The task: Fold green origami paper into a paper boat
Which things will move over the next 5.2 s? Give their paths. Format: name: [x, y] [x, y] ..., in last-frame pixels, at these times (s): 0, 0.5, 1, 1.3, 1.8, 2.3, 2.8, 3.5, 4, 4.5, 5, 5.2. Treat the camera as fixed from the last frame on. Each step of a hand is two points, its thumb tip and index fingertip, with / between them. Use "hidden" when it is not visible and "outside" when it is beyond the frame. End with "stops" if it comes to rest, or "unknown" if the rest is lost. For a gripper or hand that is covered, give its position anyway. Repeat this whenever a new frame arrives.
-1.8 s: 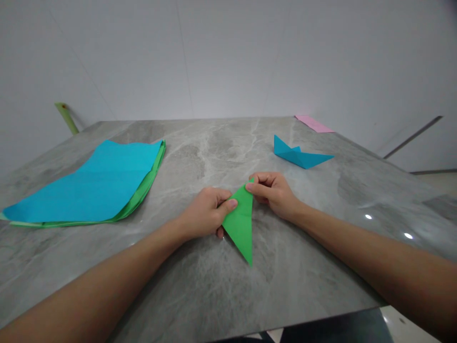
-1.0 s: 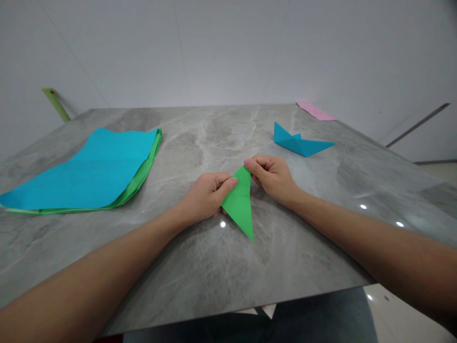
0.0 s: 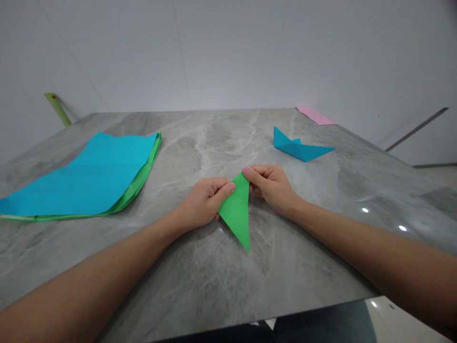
folded green origami paper: [238, 209] [239, 202] [236, 216] [235, 218] [236, 216] [235, 210] [232, 197] [211, 172] [227, 191] [235, 214] [233, 213] [236, 218]
left hand: [237, 187]/[229, 206] [238, 189]/[231, 202] [240, 200]/[230, 211] [241, 201]/[231, 212] [240, 199]/[228, 212] [238, 193]/[226, 207] [229, 183]/[220, 197] [204, 164]/[197, 182] [223, 178]/[213, 193] [237, 197]/[221, 209] [239, 195]/[223, 209] [242, 197]/[223, 211]
right hand: [241, 168]/[253, 189] [237, 180]/[253, 197] [247, 168]/[257, 195] [248, 169]/[260, 194] [247, 167]/[259, 191] [244, 165]/[251, 189] [230, 187]/[249, 202] [227, 205]/[240, 210] [231, 195]/[240, 202] [237, 184]/[258, 195] [255, 157]/[254, 172] [245, 167]/[245, 182]

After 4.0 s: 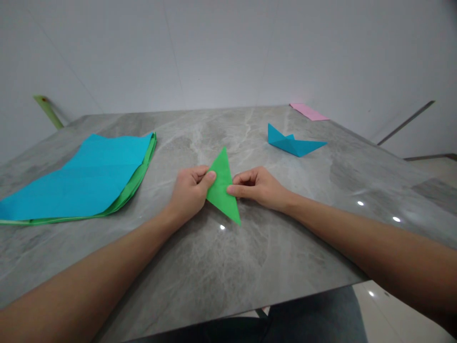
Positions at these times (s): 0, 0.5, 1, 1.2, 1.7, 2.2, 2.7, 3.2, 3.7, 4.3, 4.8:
folded green origami paper: [223, 187] [231, 209] [229, 208] [232, 213] [228, 203] [222, 186] [204, 169] [235, 196] [240, 189] [236, 201] [233, 197]
left hand: [219, 175]/[209, 190] [232, 192]/[217, 205] [234, 190]/[220, 205] [237, 192]/[219, 207] [230, 184]/[217, 199] [216, 172]/[207, 190] [192, 159]/[187, 175] [232, 184]/[222, 201] [226, 190]/[216, 205] [231, 191]/[219, 206] [227, 186]/[217, 202]
right hand: [226, 191]/[236, 198] [232, 179]/[253, 189] [249, 153]/[249, 168] [239, 163]/[240, 177] [230, 168]/[246, 189] [220, 188]/[239, 203] [221, 207]/[239, 211] [226, 184]/[234, 194] [230, 176]/[244, 190] [227, 180]/[244, 189] [234, 167]/[248, 188]

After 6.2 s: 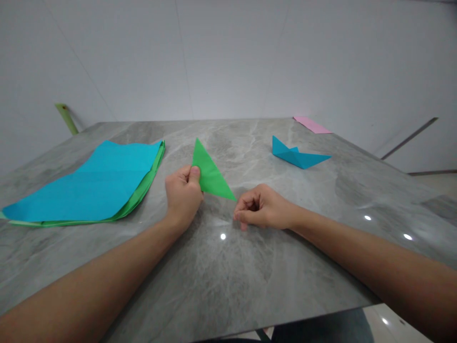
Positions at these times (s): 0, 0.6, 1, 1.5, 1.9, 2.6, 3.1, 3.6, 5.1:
folded green origami paper: [208, 174] [239, 188] [236, 190] [233, 193] [232, 193] [233, 184] [246, 196] [246, 192] [241, 190]
left hand: [196, 168]/[196, 186] [232, 190]/[233, 170] [246, 204]/[241, 167] [244, 203]/[246, 170] [243, 203]/[246, 172] [228, 191]/[231, 166] [243, 208]/[250, 179] [239, 202]/[245, 175] [234, 197]/[237, 166]
right hand: [232, 223]/[241, 227] [242, 178]/[249, 196] [235, 191]/[229, 193] [235, 193]/[225, 188] [235, 193]/[225, 184] [239, 184]/[226, 181] [243, 193]/[247, 202] [246, 184]/[239, 186] [246, 190]/[227, 177]

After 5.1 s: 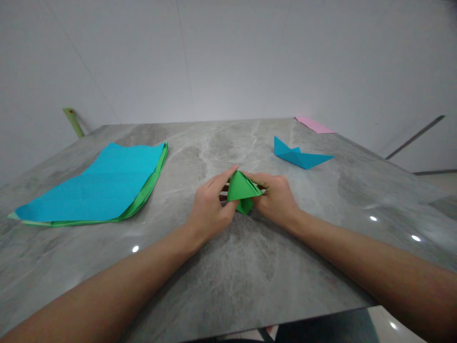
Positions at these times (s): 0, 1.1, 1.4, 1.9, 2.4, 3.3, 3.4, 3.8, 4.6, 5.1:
folded green origami paper: [243, 191] [253, 207] [248, 203] [238, 189] [234, 189] [241, 206] [242, 206] [240, 206] [235, 200] [239, 190]
left hand: [236, 197]/[239, 167] [244, 187]/[249, 187] [240, 184]/[242, 188] [233, 179]/[233, 181] [229, 176]/[229, 177] [237, 196]/[233, 210] [237, 196]/[233, 210] [234, 193]/[230, 207] [228, 189]/[219, 207] [239, 198]/[230, 212]
right hand: [248, 190]/[229, 178] [244, 192]/[233, 185] [239, 193]/[235, 172] [233, 193]/[236, 199] [232, 195]/[234, 199] [238, 195]/[239, 197] [239, 194]/[241, 197] [243, 182]/[249, 198] [238, 190]/[245, 204] [242, 177]/[245, 184]

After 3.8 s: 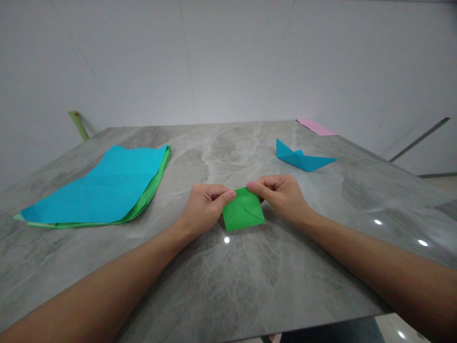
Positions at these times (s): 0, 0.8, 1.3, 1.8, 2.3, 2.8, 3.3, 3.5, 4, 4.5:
folded green origami paper: [243, 209] [238, 203] [242, 192] [242, 186] [242, 185] [240, 186] [235, 186] [234, 188] [235, 194] [235, 194]
left hand: [237, 195]/[233, 210] [230, 191]/[222, 210] [241, 201]/[232, 215] [241, 193]/[237, 215] [242, 196]/[233, 217] [241, 199]/[226, 219] [237, 201]/[221, 221] [243, 197]/[237, 217] [246, 202]/[236, 224] [244, 199]/[235, 222]
right hand: [246, 184]/[252, 201] [241, 193]/[248, 207] [245, 180]/[248, 186] [239, 191]/[240, 192] [236, 199]/[244, 207] [240, 208]/[245, 206] [253, 185]/[254, 195] [243, 207]/[250, 210] [247, 193]/[255, 203] [242, 207]/[250, 211]

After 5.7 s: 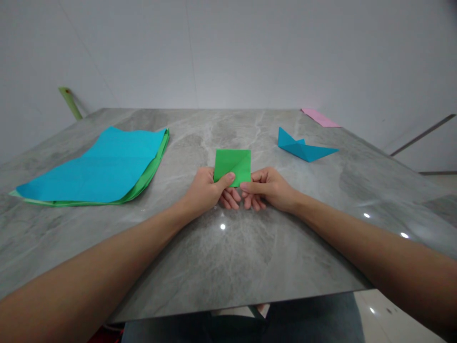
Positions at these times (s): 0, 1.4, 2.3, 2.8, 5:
folded green origami paper: [233, 169] [233, 182] [233, 191] [244, 187] [241, 175]
left hand: [243, 175]/[236, 194] [235, 167]/[229, 174] [238, 169]/[237, 181] [245, 194]/[240, 195] [245, 182]/[241, 184]
right hand: [237, 191]/[245, 198] [239, 187]/[241, 200] [239, 195]/[247, 211] [241, 179]/[243, 183] unknown

